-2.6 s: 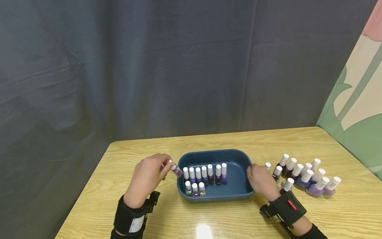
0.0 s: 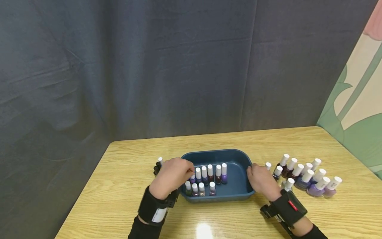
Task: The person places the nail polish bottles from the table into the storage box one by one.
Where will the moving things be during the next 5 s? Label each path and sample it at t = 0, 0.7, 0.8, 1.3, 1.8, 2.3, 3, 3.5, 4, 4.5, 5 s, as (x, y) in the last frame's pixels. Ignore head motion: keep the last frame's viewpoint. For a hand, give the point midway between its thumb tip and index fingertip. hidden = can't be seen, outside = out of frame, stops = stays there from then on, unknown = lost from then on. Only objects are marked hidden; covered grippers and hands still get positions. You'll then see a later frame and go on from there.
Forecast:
black nail polish bottle with black cap: (156, 171) (156, 171) (156, 171) (159, 174) (159, 174) (162, 171) (208, 181) (223, 187) (217, 190) stops
left hand: (195, 174) (155, 172) (156, 173) (163, 167) (159, 171) (161, 170) (210, 180) (227, 179) (223, 180) (222, 182) (223, 184)

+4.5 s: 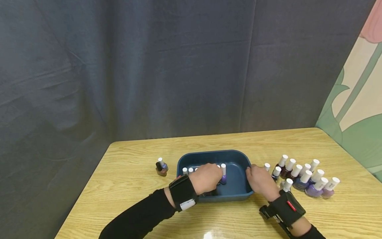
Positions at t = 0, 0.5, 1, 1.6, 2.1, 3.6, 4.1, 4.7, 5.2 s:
brown nail polish bottle with black cap: (161, 169) (161, 169) (161, 169) (161, 169) (161, 169) (159, 169) (163, 163) (213, 169) (227, 181)
left hand: (222, 182) (222, 184) (200, 164) (160, 162) (160, 165) (158, 168) (166, 160) (217, 166) (233, 181)

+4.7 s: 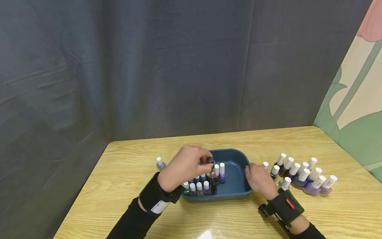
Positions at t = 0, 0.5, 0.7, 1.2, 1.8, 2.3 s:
brown nail polish bottle with black cap: (212, 168) (226, 180) (224, 182) (218, 190) (218, 190) (218, 187)
left hand: (216, 165) (232, 180) (229, 182) (224, 186) (224, 185) (196, 150)

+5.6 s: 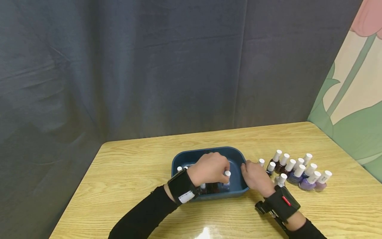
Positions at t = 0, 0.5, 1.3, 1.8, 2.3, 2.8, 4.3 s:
light blue nail polish bottle with white cap: (226, 181) (222, 186) stops
left hand: (231, 179) (226, 185) (213, 156) (173, 158) (177, 167) stops
right hand: (248, 168) (247, 167) (247, 167) (247, 168) (248, 167) (247, 167) (262, 157)

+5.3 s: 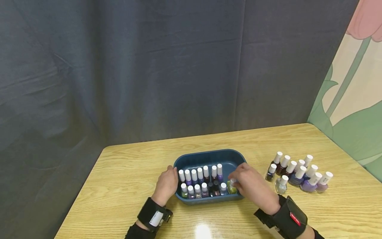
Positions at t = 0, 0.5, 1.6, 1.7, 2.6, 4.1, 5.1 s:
dark navy nail polish bottle with white cap: (270, 173) (270, 173) hidden hidden (271, 172) (252, 169) (237, 187)
right hand: (236, 181) (233, 185) (250, 167) (258, 163) (276, 167) (256, 163) (239, 183)

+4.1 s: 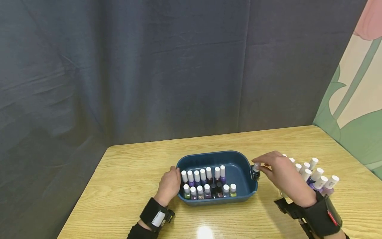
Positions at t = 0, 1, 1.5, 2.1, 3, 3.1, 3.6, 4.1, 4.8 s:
dark navy nail polish bottle with white cap: (255, 171) (240, 189) stops
clear nail polish bottle with white cap: (285, 187) (285, 187) (285, 187) (285, 187) (285, 187) (285, 187) (285, 188) (281, 183) (258, 163)
right hand: (259, 165) (242, 185) (242, 187) (243, 185) (292, 182) (294, 182) (293, 182) (291, 181) (265, 158)

